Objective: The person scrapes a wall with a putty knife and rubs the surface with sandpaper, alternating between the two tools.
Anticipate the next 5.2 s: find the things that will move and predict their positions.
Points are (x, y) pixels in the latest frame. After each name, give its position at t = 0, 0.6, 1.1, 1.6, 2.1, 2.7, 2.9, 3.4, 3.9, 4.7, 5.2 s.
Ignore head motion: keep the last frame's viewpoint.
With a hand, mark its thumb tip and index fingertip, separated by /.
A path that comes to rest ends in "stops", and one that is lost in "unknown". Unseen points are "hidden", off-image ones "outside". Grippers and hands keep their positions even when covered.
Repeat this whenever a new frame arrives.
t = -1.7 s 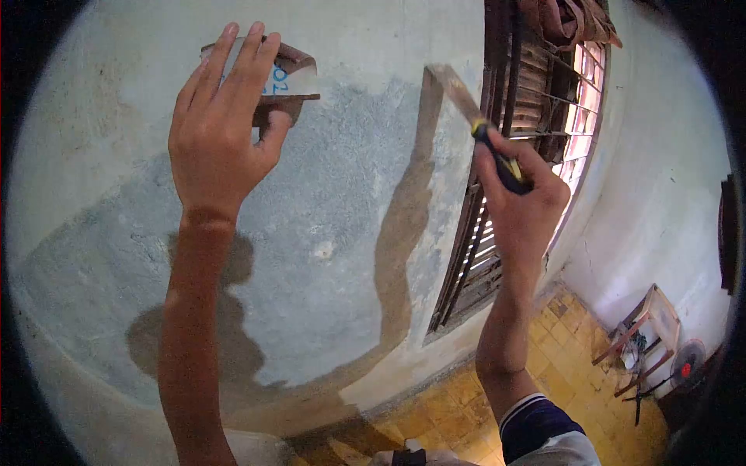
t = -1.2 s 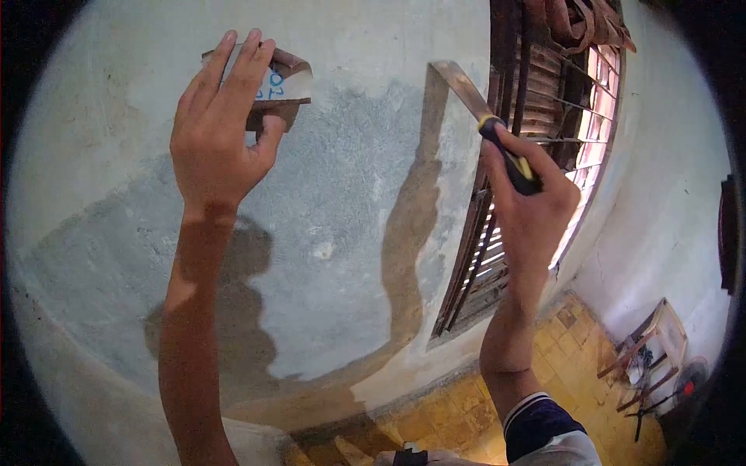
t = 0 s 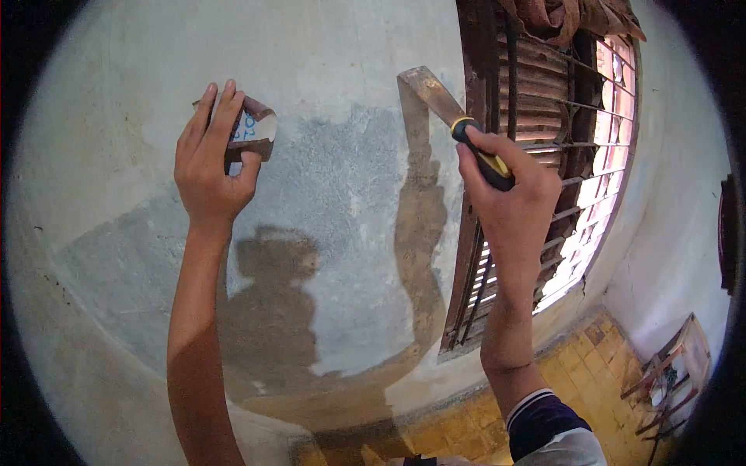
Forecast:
putty knife with black and yellow handle: (460, 126) (477, 128) (487, 129) (483, 115) (504, 126) (507, 135) (486, 125) stops
right hand: (467, 152)/(477, 136) (489, 154)/(498, 139) (490, 150)/(504, 132) (487, 140)/(500, 124) (507, 145)/(517, 135) (505, 160)/(516, 140) (494, 148)/(503, 128) (496, 145)/(508, 129) (495, 144)/(504, 126) (496, 141)/(507, 129) (490, 145)/(501, 134)

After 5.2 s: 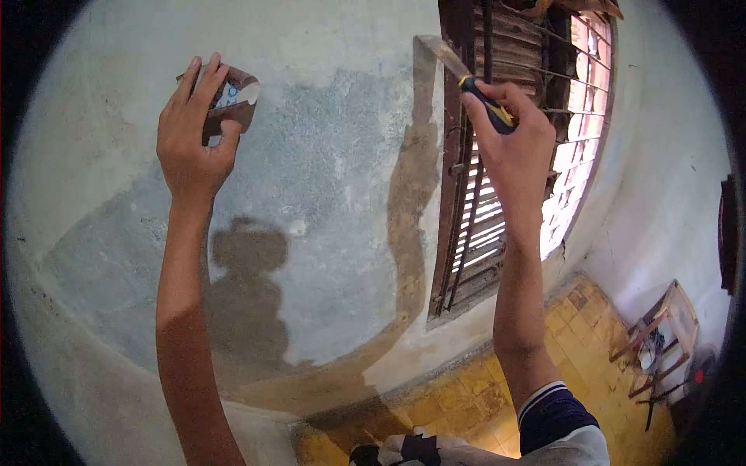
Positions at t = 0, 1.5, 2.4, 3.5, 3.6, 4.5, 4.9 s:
putty knife with black and yellow handle: (467, 84) (412, 296) (347, 176) (238, 222) (227, 169) (238, 202) (242, 169)
folded brown sandpaper: (224, 91) (306, 396) (311, 418) (290, 436) (286, 438) (281, 434) (281, 431)
left hand: (213, 118)/(226, 71) (313, 398)/(314, 398) (316, 420)/(317, 419) (292, 434)/(293, 433) (290, 435)/(291, 433) (285, 430)/(285, 428) (288, 429)/(289, 426)
right hand: (471, 102)/(481, 93) (391, 376)/(395, 333) (371, 297)/(357, 231) (278, 362)/(253, 285) (246, 301)/(235, 224) (263, 326)/(241, 261) (257, 289)/(243, 225)

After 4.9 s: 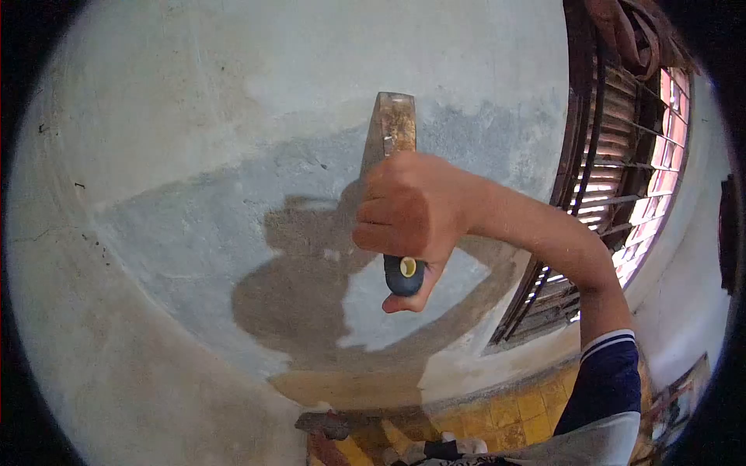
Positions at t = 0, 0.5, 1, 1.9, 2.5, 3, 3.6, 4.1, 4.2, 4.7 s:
putty knife with black and yellow handle: (400, 181) (405, 181) (407, 198) (417, 189) (413, 203) (406, 190) (407, 155) (421, 180) (426, 171) (414, 180)
folded brown sandpaper: (322, 424) (320, 425) (325, 426) (325, 424) (327, 422) (328, 423) (329, 424) (350, 422) (345, 422) (343, 422)
left hand: (330, 424)/(330, 421) (329, 424)/(328, 420) (331, 425)/(330, 422) (332, 424)/(330, 419) (333, 424)/(331, 419) (334, 426)/(332, 421) (337, 426)/(335, 420) (349, 425)/(346, 419) stops
right hand: (392, 301)/(394, 237) (395, 309)/(394, 237) (403, 331)/(405, 260) (411, 319)/(413, 245) (415, 339)/(411, 274) (399, 316)/(401, 247) (398, 294)/(402, 229) (416, 309)/(426, 241) (415, 292)/(429, 224) (415, 325)/(407, 251)

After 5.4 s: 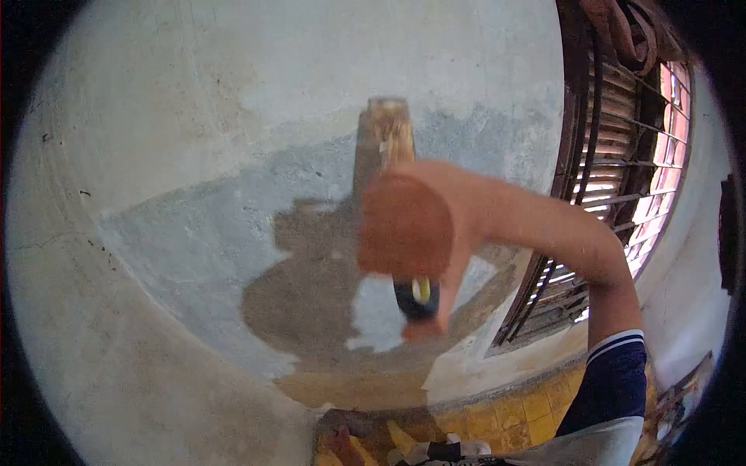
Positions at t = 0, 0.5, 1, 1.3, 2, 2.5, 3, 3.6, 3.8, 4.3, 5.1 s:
putty knife with black and yellow handle: (403, 198) (408, 209) (477, 336) (478, 412) (500, 404) (463, 396) (447, 417) (429, 407) (432, 339) (410, 175) (440, 172)
folded brown sandpaper: (345, 422) (345, 420) (332, 378) (292, 259) (363, 100) (310, 186) (244, 125) (259, 109) stops
left hand: (349, 425)/(346, 417) (349, 423)/(346, 414) (331, 383)/(330, 379) (296, 274)/(294, 263) (375, 124)/(375, 88) (295, 210)/(298, 198) (230, 145)/(237, 128) (260, 131)/(260, 111) (259, 130)/(258, 111) (255, 133)/(259, 115) (253, 133)/(259, 116)
right hand: (405, 326)/(404, 252) (409, 332)/(399, 264) (441, 414)/(465, 383) (461, 422)/(464, 410) (500, 402)/(494, 395) (485, 398)/(475, 393) (459, 418)/(452, 409) (430, 416)/(433, 400) (434, 362)/(439, 341) (414, 212)/(407, 170) (450, 208)/(445, 173)

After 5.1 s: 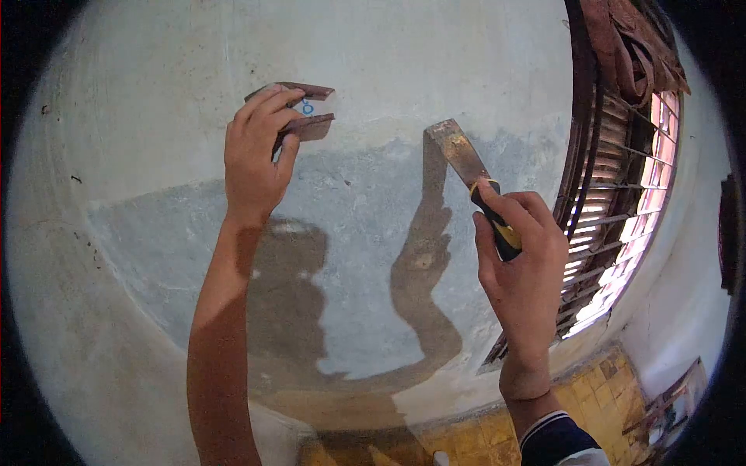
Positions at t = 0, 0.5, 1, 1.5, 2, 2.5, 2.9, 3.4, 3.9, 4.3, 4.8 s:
putty knife with black and yellow handle: (481, 188) (482, 193) (480, 183) (485, 173) (488, 182) (499, 188) (493, 164) (496, 180) (507, 185) (509, 177) (522, 176)
right hand: (488, 221)/(487, 188) (481, 224)/(482, 188) (481, 218)/(483, 183) (489, 210)/(491, 180) (493, 210)/(493, 185) (500, 207)/(501, 185) (499, 192)/(499, 167) (498, 204)/(500, 180) (508, 210)/(511, 186) (513, 202)/(516, 177) (526, 201)/(530, 181)

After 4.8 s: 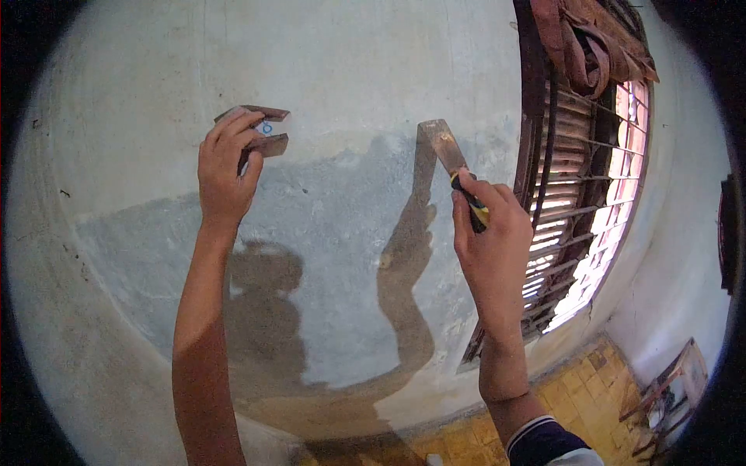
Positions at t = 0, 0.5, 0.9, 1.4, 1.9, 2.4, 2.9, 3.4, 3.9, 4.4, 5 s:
putty knife with black and yellow handle: (459, 175) (459, 185) (465, 192) (467, 180) (443, 390) (494, 296) (474, 179) (466, 181) (474, 190) (472, 197) (474, 187)
folded brown sandpaper: (256, 126) (256, 128) (255, 129) (256, 127) (257, 128) (361, 99) (352, 89) stops
left hand: (249, 150)/(257, 135) (254, 150)/(259, 135) (254, 149)/(259, 134) (249, 150)/(256, 134) (251, 147)/(258, 133) (352, 121)/(365, 110) (343, 108)/(357, 92) stops
right hand: (465, 198)/(467, 178) (466, 204)/(470, 183) (466, 211)/(469, 192) (468, 200)/(470, 181) (450, 409)/(454, 389) (501, 319)/(510, 295) (474, 216)/(483, 190) (469, 212)/(475, 189) (470, 216)/(477, 197) (476, 222)/(483, 202) (478, 210)/(485, 195)

